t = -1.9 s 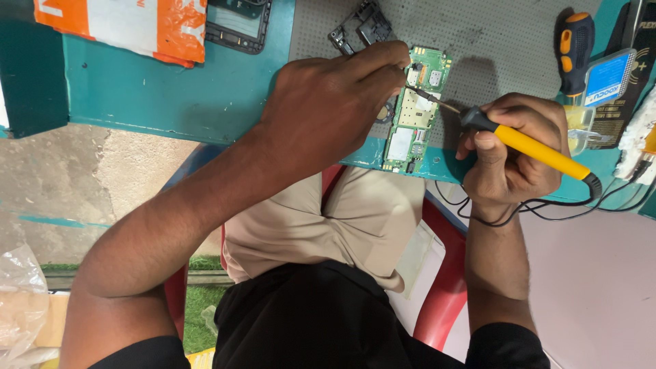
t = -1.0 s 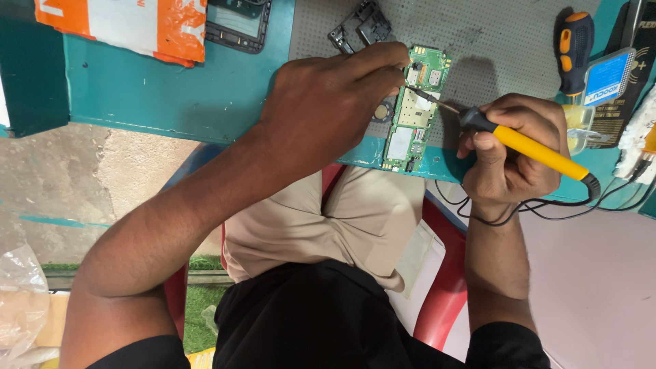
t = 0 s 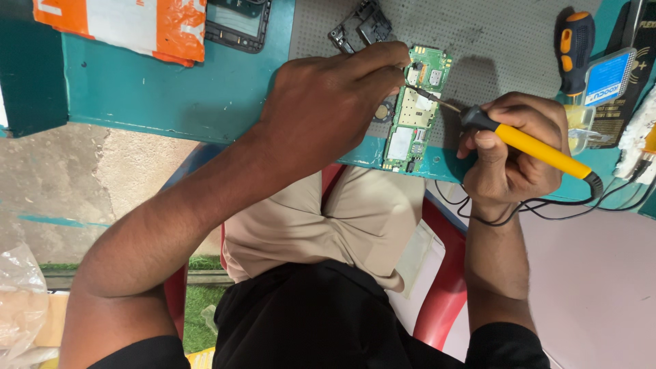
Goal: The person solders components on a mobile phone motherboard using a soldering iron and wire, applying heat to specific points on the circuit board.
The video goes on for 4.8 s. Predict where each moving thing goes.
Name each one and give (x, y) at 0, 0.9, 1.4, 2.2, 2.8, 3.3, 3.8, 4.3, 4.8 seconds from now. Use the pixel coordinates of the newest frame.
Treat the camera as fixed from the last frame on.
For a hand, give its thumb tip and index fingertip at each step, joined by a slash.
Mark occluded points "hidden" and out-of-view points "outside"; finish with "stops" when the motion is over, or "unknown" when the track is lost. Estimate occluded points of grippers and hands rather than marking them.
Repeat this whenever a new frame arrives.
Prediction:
yellow-handled soldering iron: (512, 137) (513, 137) (531, 137) (527, 133) (527, 131) (525, 124) (522, 118) stops
left hand: (382, 85)/(389, 82) (385, 85)/(388, 83) (409, 80)/(421, 69) (415, 91)/(428, 80) (419, 88)/(428, 76) (420, 79)/(430, 66) (418, 75)/(427, 65) (410, 74)/(422, 59) (411, 73)/(418, 60)
right hand: (488, 129)/(501, 110) (486, 130)/(499, 114) (503, 123)/(522, 110) (494, 128)/(528, 108) (494, 125)/(528, 105) (494, 115)/(526, 97) (495, 111)/(523, 94) (491, 107)/(519, 91) (489, 107)/(516, 91)

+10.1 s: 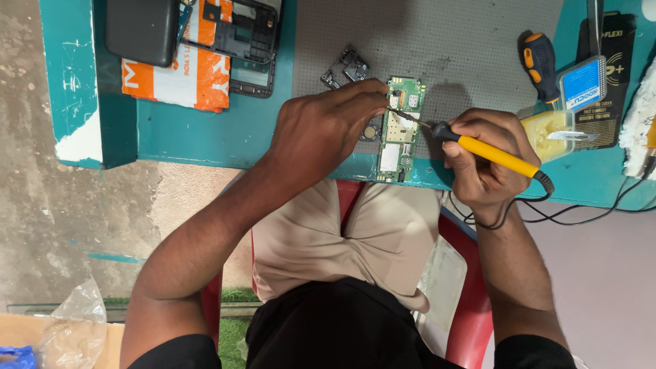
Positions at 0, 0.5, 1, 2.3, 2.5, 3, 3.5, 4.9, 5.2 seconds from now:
yellow-handled soldering iron: (470, 145) (477, 132) (480, 140) (491, 145) (492, 146) (495, 144) (492, 144) (488, 147) (488, 142)
left hand: (380, 114)/(381, 104) (382, 101)/(390, 88) (385, 112)/(389, 102) (395, 111)/(401, 98) (396, 110)/(402, 97) (398, 108)/(405, 94) (397, 109)/(402, 97) (390, 112)/(396, 99) (389, 106)/(394, 96)
right hand: (445, 137)/(458, 124) (455, 126)/(468, 112) (457, 136)/(473, 116) (466, 142)/(485, 122) (466, 142)/(487, 122) (469, 138)/(487, 119) (466, 140)/(488, 123) (466, 137)/(484, 121) (463, 133)/(481, 118)

